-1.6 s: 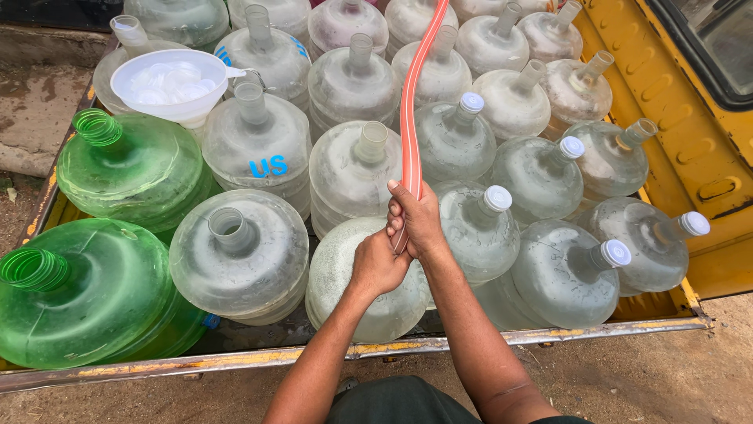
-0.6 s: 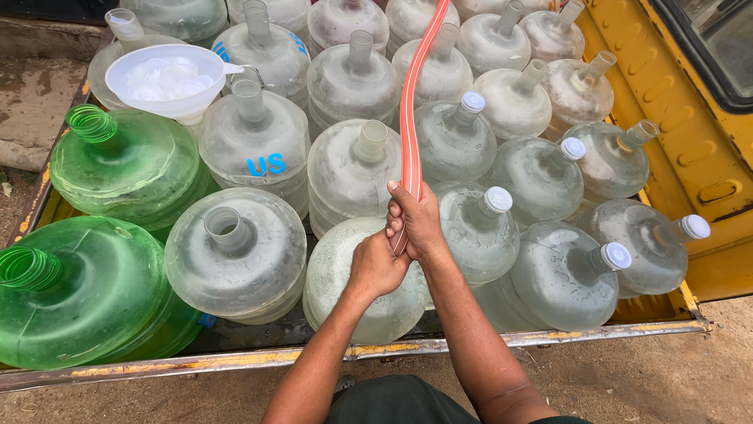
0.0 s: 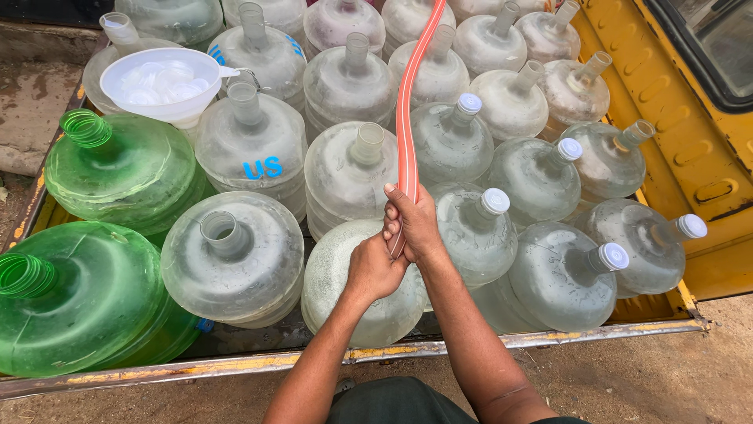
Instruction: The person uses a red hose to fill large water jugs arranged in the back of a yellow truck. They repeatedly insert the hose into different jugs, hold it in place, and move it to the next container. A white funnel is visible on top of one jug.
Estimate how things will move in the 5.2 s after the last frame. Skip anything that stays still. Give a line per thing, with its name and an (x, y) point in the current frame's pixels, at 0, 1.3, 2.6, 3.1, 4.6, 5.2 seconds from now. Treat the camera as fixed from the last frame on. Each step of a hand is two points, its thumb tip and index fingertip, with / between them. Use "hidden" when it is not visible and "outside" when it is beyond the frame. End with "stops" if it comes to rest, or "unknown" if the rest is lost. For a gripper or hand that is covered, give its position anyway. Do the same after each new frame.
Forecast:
red hose with white stripes: (404, 125) (404, 124) (403, 125) (403, 125) (420, 116) (407, 113)

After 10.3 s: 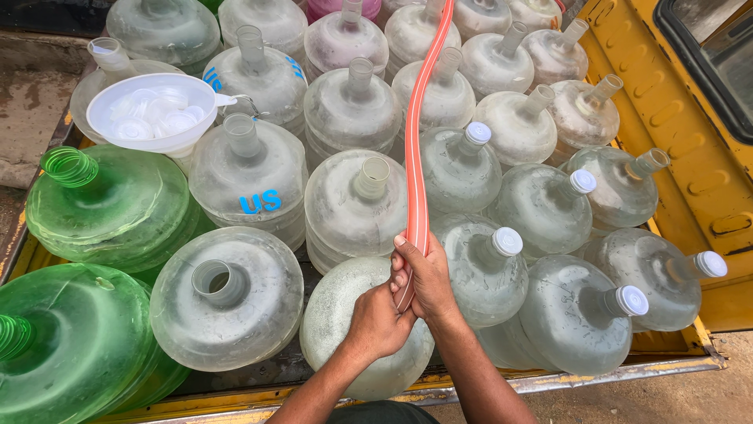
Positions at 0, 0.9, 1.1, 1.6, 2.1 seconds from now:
red hose with white stripes: (413, 154) (412, 152) (412, 152) (410, 154) (427, 179)
left hand: (415, 310)/(404, 307) (415, 309)/(404, 307) (413, 309)/(405, 305) (413, 308)/(404, 307) (436, 296)/(423, 285)

